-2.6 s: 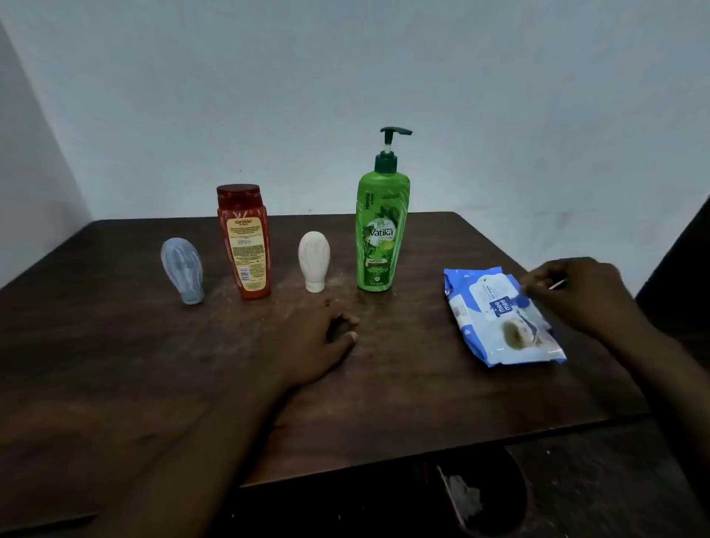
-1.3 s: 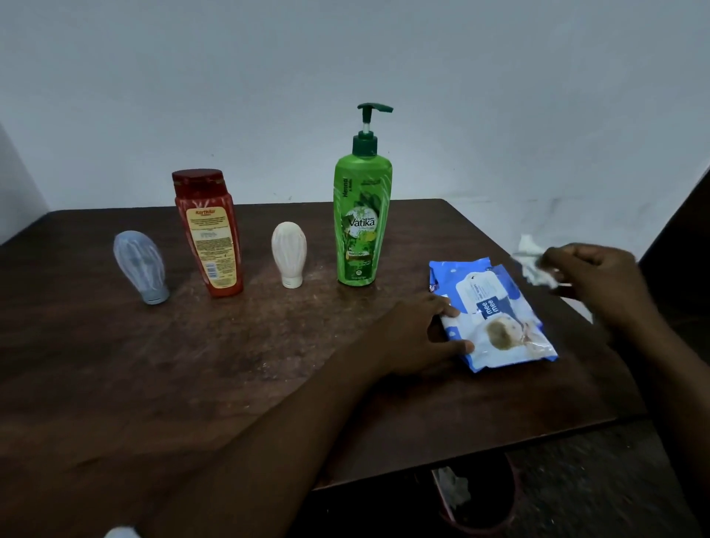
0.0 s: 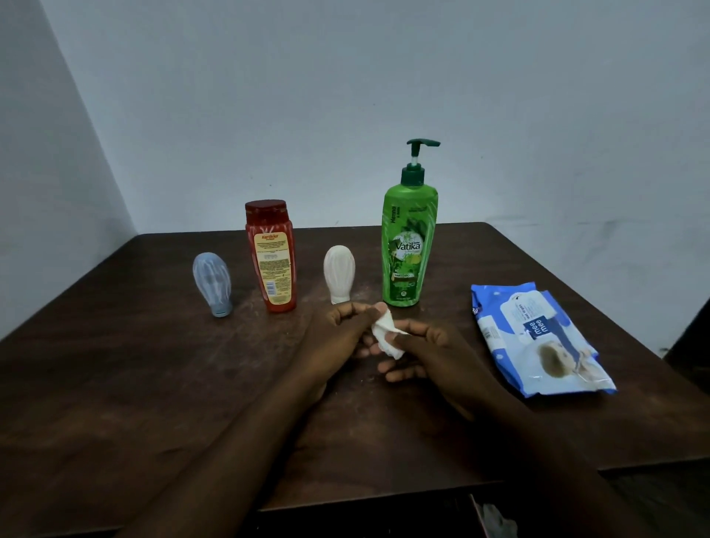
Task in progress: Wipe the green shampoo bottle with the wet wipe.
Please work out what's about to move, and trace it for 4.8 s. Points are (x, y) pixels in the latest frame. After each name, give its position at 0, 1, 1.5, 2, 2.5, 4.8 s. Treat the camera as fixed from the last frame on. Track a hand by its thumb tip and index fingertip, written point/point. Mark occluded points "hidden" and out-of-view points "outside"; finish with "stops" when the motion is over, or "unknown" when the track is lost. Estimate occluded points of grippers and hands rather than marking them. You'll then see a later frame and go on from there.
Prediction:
white wet wipe: (387, 334) (416, 313) (434, 309) (389, 216) (348, 234) (372, 340)
green pump shampoo bottle: (407, 240) (406, 239) (366, 293) (350, 306) (352, 304) (358, 305)
left hand: (384, 308)/(385, 316) (425, 174)/(422, 166) (359, 195)/(362, 189) (329, 209)/(337, 199) (332, 208)/(339, 196) (330, 208)/(346, 197)
right hand: (385, 331)/(373, 328) (417, 311)/(413, 307) (438, 303)/(423, 292) (395, 214)/(386, 192) (363, 246)/(359, 230) (388, 357)/(379, 337)

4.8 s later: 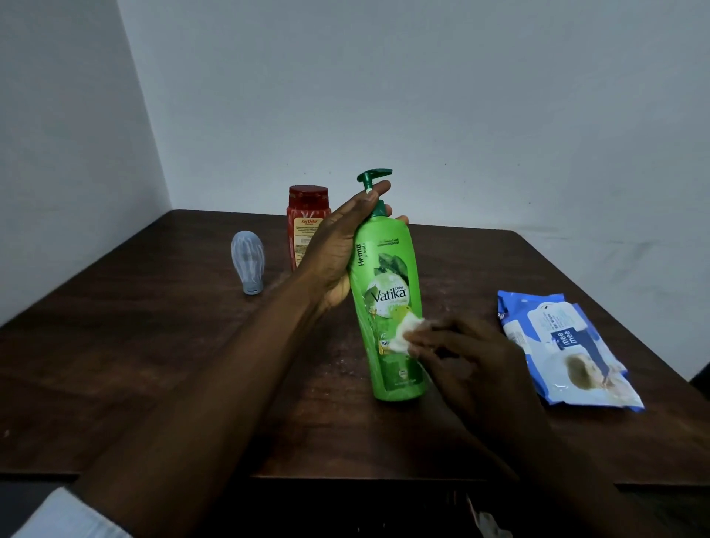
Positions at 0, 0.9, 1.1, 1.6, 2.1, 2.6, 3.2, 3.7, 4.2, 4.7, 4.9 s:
white wet wipe: (405, 333) (382, 218) (374, 214) (375, 225) (375, 294) (385, 351) (389, 374) (379, 362) (353, 269) (357, 233) (387, 226)
left hand: (376, 200)/(391, 191) (384, 193)/(398, 179) (385, 192)/(400, 178) (387, 192)/(401, 184) (380, 194)/(390, 187) (378, 194)/(388, 186) (383, 192)/(394, 184) (371, 194)/(386, 183) (372, 195)/(386, 182) (377, 195)/(394, 180) (380, 197)/(396, 181)
right hand: (419, 351)/(413, 330) (392, 220)/(386, 207) (389, 223)/(381, 208) (393, 242)/(380, 222) (400, 315)/(377, 294) (410, 367)/(385, 350) (416, 402)/(389, 381) (395, 374)/(378, 363) (369, 278)/(358, 261) (368, 242)/(363, 221) (397, 222)/(393, 208)

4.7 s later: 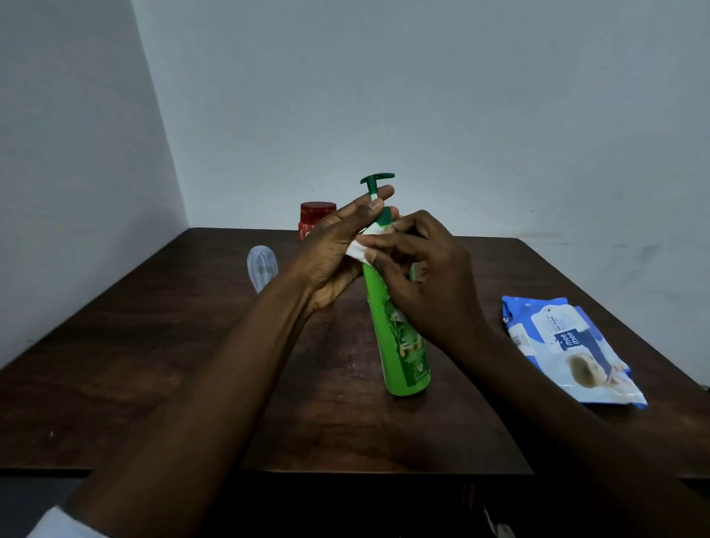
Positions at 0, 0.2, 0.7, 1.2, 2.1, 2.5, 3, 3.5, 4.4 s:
white wet wipe: (364, 243) (391, 235) (412, 248) (402, 229) (402, 324) (413, 377) (410, 323) (403, 243) (412, 274)
left hand: (382, 208)/(396, 194) (384, 209)/(398, 194) (396, 214)/(401, 196) (416, 204)/(416, 196) (391, 206)/(392, 205) (376, 199)/(391, 212) (389, 199)/(401, 204) (398, 193)/(407, 194) (393, 202)/(402, 198)
right hand: (375, 250)/(369, 231) (401, 232)/(396, 219) (416, 237)/(411, 227) (410, 233)/(409, 220) (404, 340)/(405, 323) (416, 393)/(414, 375) (413, 337)/(414, 321) (407, 245)/(412, 232) (419, 290)/(419, 273)

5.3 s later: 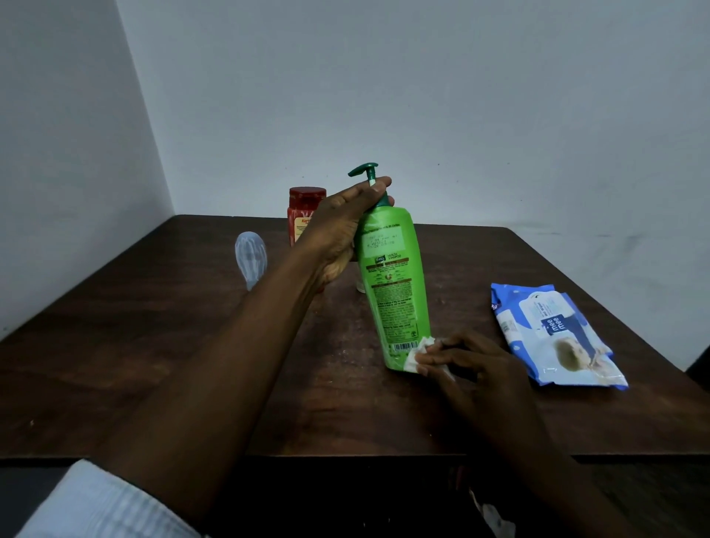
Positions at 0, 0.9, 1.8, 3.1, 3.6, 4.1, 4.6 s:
white wet wipe: (418, 355) (408, 238) (382, 221) (381, 225) (373, 270) (399, 352) (400, 359)
left hand: (385, 187)/(393, 186) (399, 189)/(413, 184) (407, 187)/(410, 188) (398, 184)/(408, 180) (387, 190)/(395, 192) stops
right hand: (424, 372)/(423, 358) (416, 243)/(417, 233) (400, 239)/(395, 222) (392, 236)/(389, 220) (381, 282)/(378, 270) (409, 369)/(403, 352) (411, 375)/(403, 356)

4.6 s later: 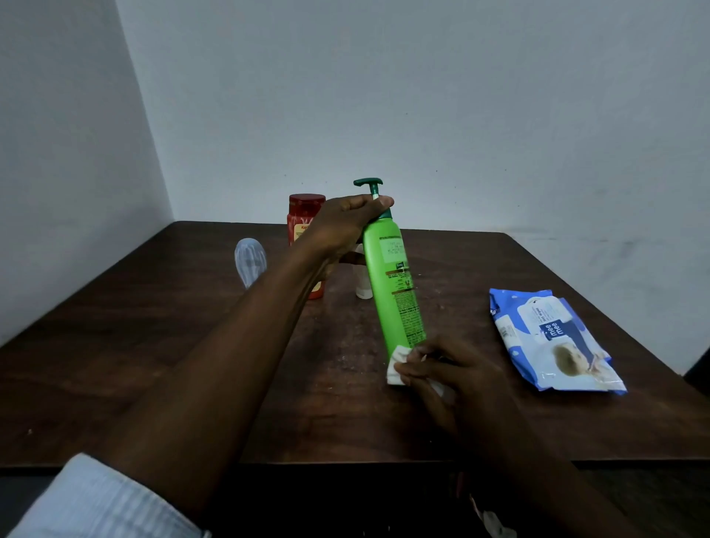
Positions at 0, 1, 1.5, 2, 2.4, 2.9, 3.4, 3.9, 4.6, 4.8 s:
white wet wipe: (399, 365) (394, 334) (406, 367) (425, 356) (406, 320) (388, 232) (395, 240) (425, 226) (440, 249) (437, 250)
green pump shampoo bottle: (393, 293) (393, 294) (389, 296) (385, 299) (384, 306) (387, 306) (396, 309) stops
left hand: (390, 199)/(394, 205) (388, 200)/(390, 208) (379, 200)/(390, 207) (371, 204)/(387, 204) (373, 209)/(390, 209) (376, 207)/(392, 201) (392, 206)/(408, 195) (403, 204)/(429, 189) (403, 253)/(381, 210) (435, 322)/(372, 249)
right hand: (410, 381)/(402, 363) (403, 350)/(399, 333) (413, 383)/(409, 366) (423, 359)/(424, 349) (412, 332)/(408, 320) (399, 239)/(393, 228) (406, 244)/(403, 232) (436, 225)/(416, 227) (433, 251)/(438, 223) (432, 252)/(437, 230)

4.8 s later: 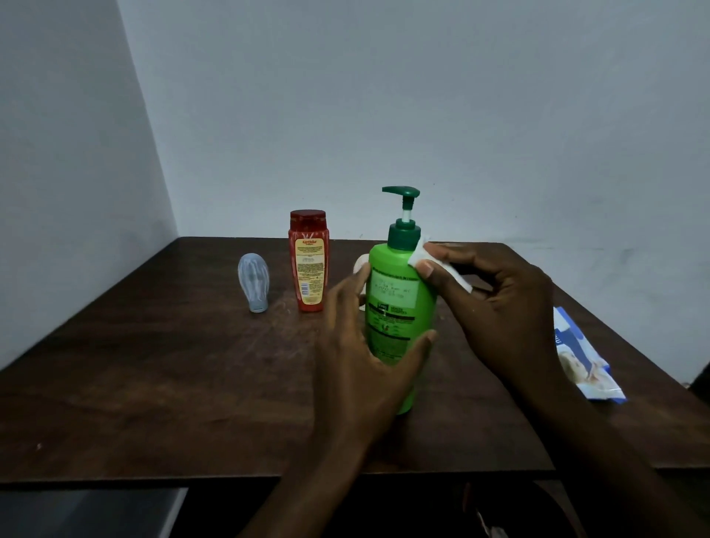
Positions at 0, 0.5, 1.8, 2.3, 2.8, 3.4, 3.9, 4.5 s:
white wet wipe: (433, 262) (420, 278) (411, 254) (402, 259) (390, 265) (411, 264) (413, 264) (423, 268)
green pump shampoo bottle: (397, 316) (382, 323) (382, 334) stops
left hand: (432, 332)/(370, 262) (423, 338)/(371, 263) (394, 345)/(402, 307) (386, 354)/(389, 330) (397, 345)/(399, 317) (393, 348)/(402, 312) stops
right hand: (427, 265)/(432, 243) (411, 247)/(398, 247) (417, 269)/(408, 244) unknown

